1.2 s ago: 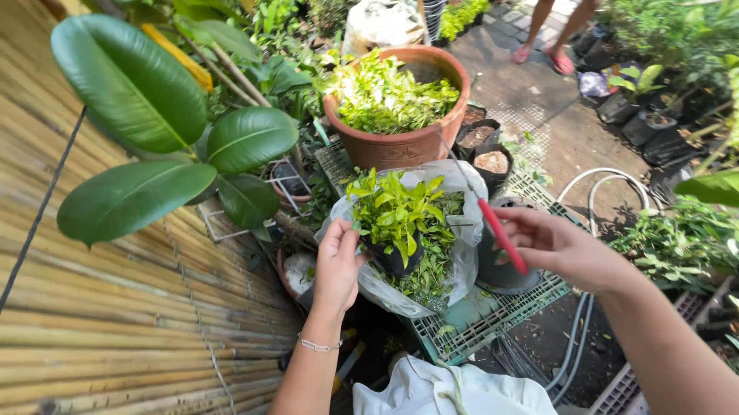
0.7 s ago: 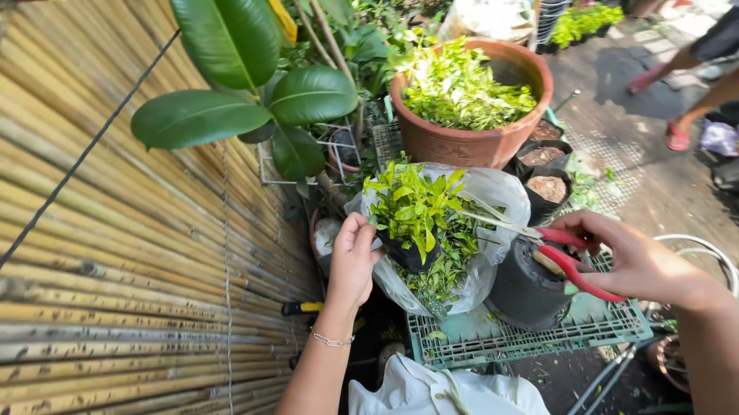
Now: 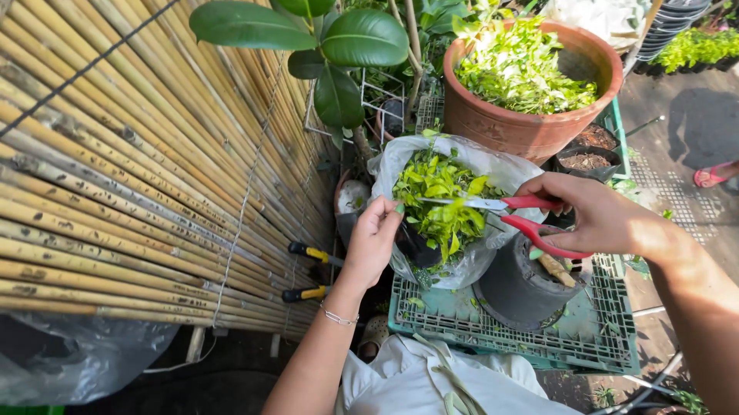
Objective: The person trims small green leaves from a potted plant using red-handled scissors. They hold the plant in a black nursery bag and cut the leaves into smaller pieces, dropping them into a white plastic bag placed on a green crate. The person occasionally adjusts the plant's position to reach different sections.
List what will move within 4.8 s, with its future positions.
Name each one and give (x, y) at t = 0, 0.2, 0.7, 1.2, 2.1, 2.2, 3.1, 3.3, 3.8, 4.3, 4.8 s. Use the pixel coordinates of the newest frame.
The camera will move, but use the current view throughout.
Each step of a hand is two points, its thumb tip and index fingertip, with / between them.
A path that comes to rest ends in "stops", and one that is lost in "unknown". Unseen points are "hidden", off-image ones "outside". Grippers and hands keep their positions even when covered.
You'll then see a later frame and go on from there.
red-handled scissors: (506, 209) (505, 202) (508, 191) (564, 189) (520, 201) (521, 201) (521, 196) (521, 196) (528, 200) (567, 183) (527, 198)
leafy plant in black nursery bag: (439, 213) (437, 211) (434, 206) (433, 203) (454, 208) (457, 207) (461, 222) (462, 224) (460, 223) (454, 208) (461, 215)
left hand: (400, 211)/(399, 222) (399, 210)/(397, 220) (392, 205)/(389, 216) (390, 197)/(389, 206) (420, 195)/(418, 202) (421, 195)/(416, 204) (434, 204)/(424, 211) (435, 206)/(425, 213) (433, 203)/(425, 211) (425, 191)/(428, 196) (431, 195)/(428, 201)
right hand: (533, 244)/(515, 198) (532, 232)/(513, 195) (540, 216)/(517, 183) (589, 226)/(561, 179) (555, 232)/(529, 196) (555, 231)/(530, 196) (561, 223)/(536, 181) (558, 225)/(535, 184) (557, 231)/(541, 193) (593, 224)/(565, 174) (559, 225)/(534, 198)

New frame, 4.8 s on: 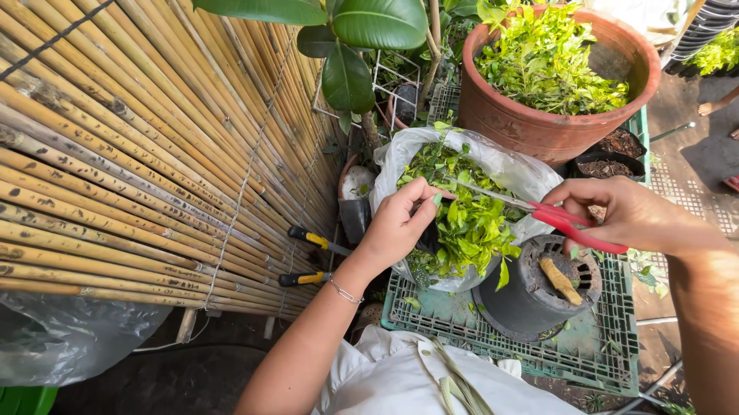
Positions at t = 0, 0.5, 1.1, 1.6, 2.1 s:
red-handled scissors: (537, 211) (584, 200) (518, 240) (522, 233) (536, 231)
leafy plant in black nursery bag: (464, 225) (451, 196) (451, 182) (455, 185) (447, 184)
left hand: (435, 201)/(431, 207) (415, 190)/(416, 195) (417, 187)/(412, 196) (423, 193)/(418, 199) (415, 190)/(413, 199)
right hand: (569, 243)/(544, 212) (605, 243)/(600, 193) (545, 275)/(536, 242) (546, 273)/(537, 234) (566, 265)/(550, 230)

